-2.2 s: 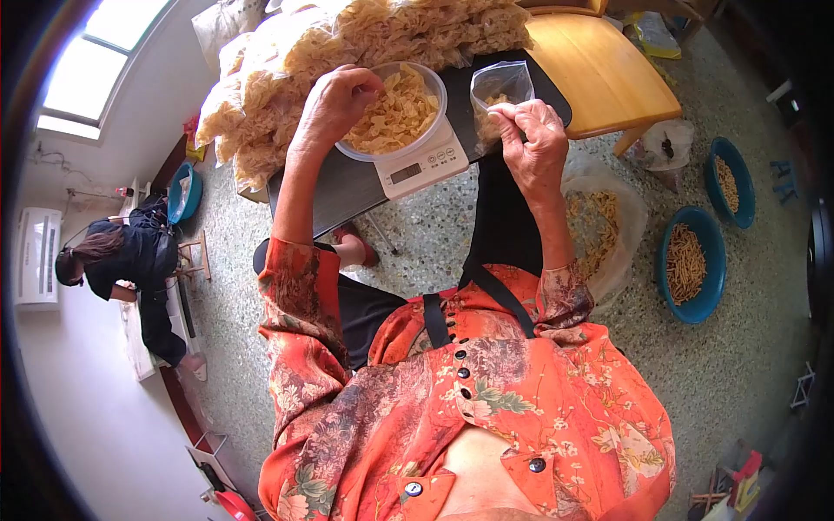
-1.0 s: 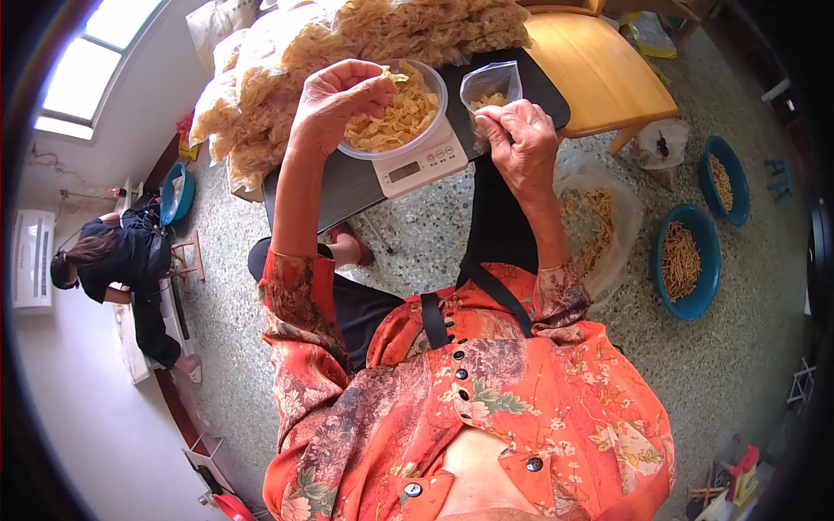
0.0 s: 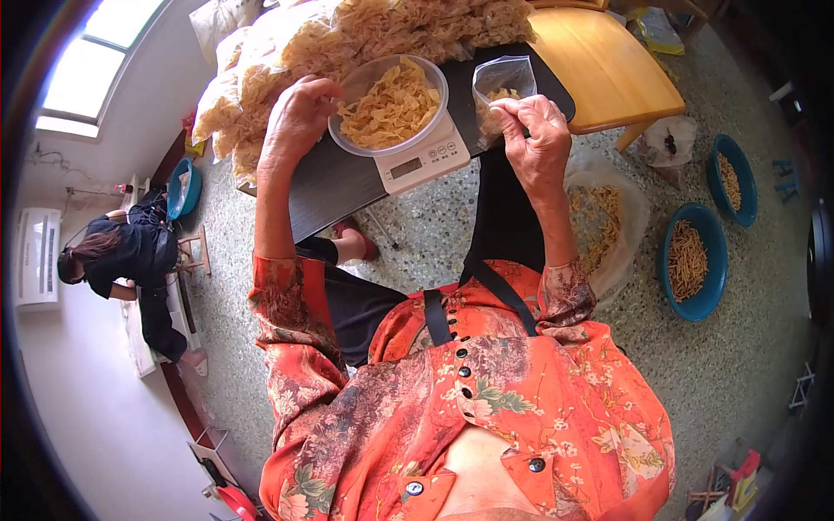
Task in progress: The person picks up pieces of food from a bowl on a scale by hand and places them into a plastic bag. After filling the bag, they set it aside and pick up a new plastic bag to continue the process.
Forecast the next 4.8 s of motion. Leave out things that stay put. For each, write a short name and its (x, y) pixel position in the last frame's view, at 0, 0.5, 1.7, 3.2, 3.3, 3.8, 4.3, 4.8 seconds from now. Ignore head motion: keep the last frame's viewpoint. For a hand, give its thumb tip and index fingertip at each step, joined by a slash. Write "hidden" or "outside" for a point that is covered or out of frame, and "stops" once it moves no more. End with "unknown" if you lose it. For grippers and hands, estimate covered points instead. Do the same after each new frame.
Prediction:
left hand: (330, 109)/(339, 92) (339, 101)/(342, 93) (403, 55)/(405, 48) (331, 69)/(336, 70) (339, 66)/(345, 67) (461, 59)/(461, 51) (362, 94)/(364, 87) (351, 125)/(353, 107)

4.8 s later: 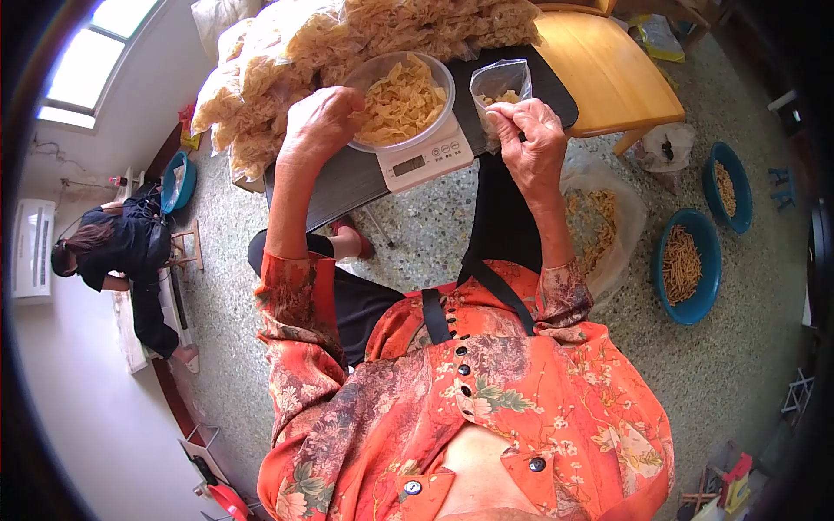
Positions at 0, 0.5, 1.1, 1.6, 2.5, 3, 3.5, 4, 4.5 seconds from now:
curled yellow dried food piece: hidden hidden (355, 89) (360, 62) hidden hidden hidden hidden hidden
yellow dried food piece: hidden hidden hidden hidden hidden hidden hidden (358, 70) (428, 61)
left hand: (354, 120)/(357, 102) (352, 122)/(355, 109) (347, 87)/(345, 78) (340, 68)/(350, 64) (392, 73)/(396, 68) (363, 95)/(366, 81) (370, 93)/(373, 84) (350, 74)/(349, 68) (406, 62)/(413, 52)

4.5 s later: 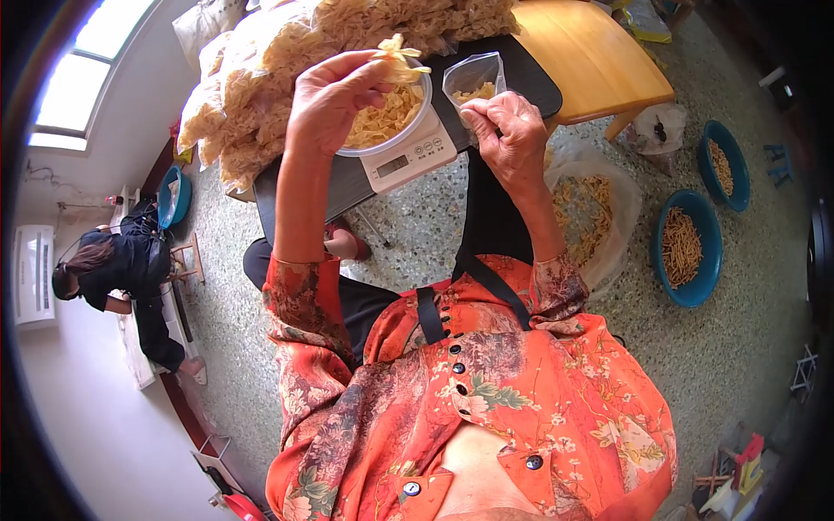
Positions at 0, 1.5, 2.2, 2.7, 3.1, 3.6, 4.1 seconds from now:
left hand: (377, 64)/(384, 53) (357, 112)/(360, 100) (370, 65)/(380, 56) (439, 50)/(441, 43) (349, 127)/(354, 112) (388, 109)/(397, 90) (380, 107)/(380, 100)
right hand: (464, 115)/(469, 107) (482, 110)/(488, 102) (469, 114)/(476, 106) stops

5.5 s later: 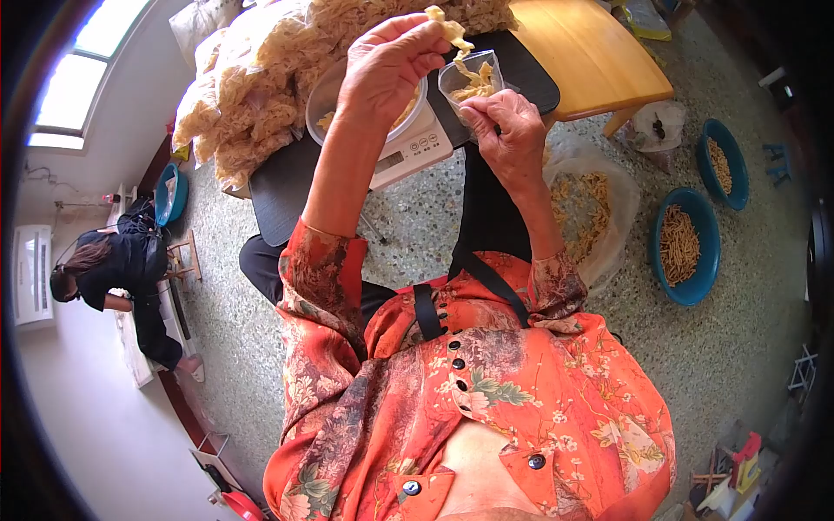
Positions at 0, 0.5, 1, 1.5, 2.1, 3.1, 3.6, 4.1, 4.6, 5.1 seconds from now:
yellow dried food piece: hidden hidden hidden hidden hidden hidden hidden (353, 71) (379, 56) hidden
left hand: (426, 24)/(433, 19) (408, 46)/(413, 35) (366, 101)/(365, 89) (380, 107)/(381, 91) (332, 71)/(336, 63) (340, 68)/(341, 64) (383, 81)/(377, 69) (347, 70)/(345, 68) (356, 61)/(362, 55) (416, 53)/(415, 49)

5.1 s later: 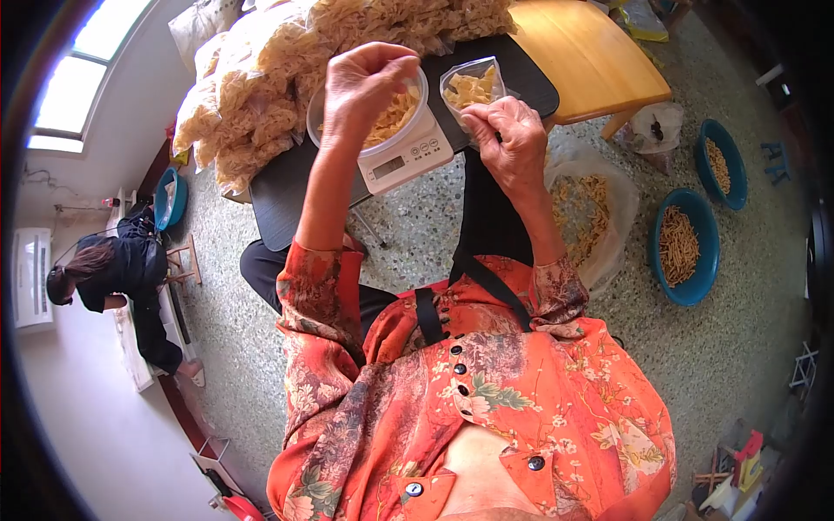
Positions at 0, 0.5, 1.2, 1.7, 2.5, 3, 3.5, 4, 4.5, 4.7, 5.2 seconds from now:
yellow dried food piece: hidden hidden hidden (346, 77) (436, 63) (469, 89) hidden hidden hidden hidden hidden
yellow dried food piece: hidden hidden hidden hidden hidden hidden hidden hidden hidden (362, 86) (432, 68)
left hand: (417, 58)/(416, 54) (346, 103)/(347, 95) (373, 109)/(369, 99) (338, 82)/(340, 81) (415, 64)/(419, 62) (462, 76)/(461, 70) (466, 78)/(468, 65) (362, 104)/(355, 91) (361, 102)/(358, 92) (350, 84)/(352, 85) (411, 70)/(414, 71)

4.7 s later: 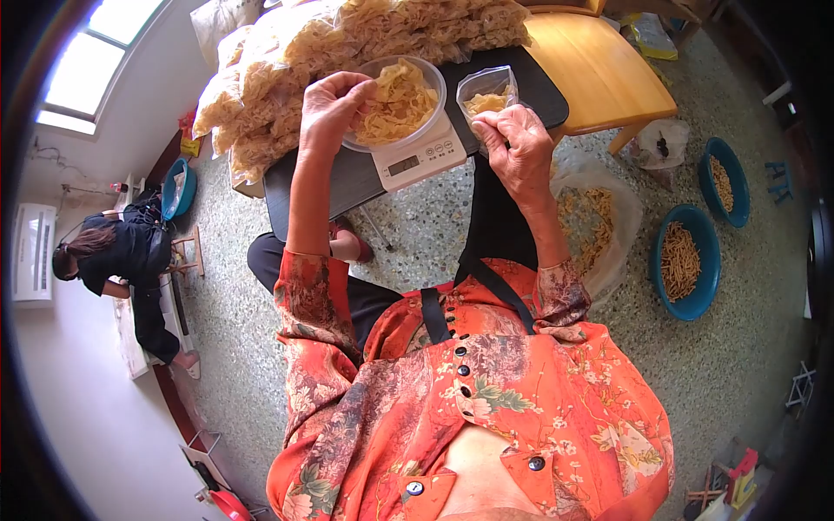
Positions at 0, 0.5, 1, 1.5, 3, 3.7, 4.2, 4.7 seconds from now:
yellow dried food piece: (382, 86) (452, 73) hidden hidden hidden hidden hidden hidden
left hand: (371, 83)/(373, 85) (432, 73)/(434, 75) (493, 89)/(487, 85) (491, 91)/(493, 83) (414, 99)/(413, 92) (418, 107)/(424, 92) (394, 101)/(390, 96) (396, 66)/(395, 68)

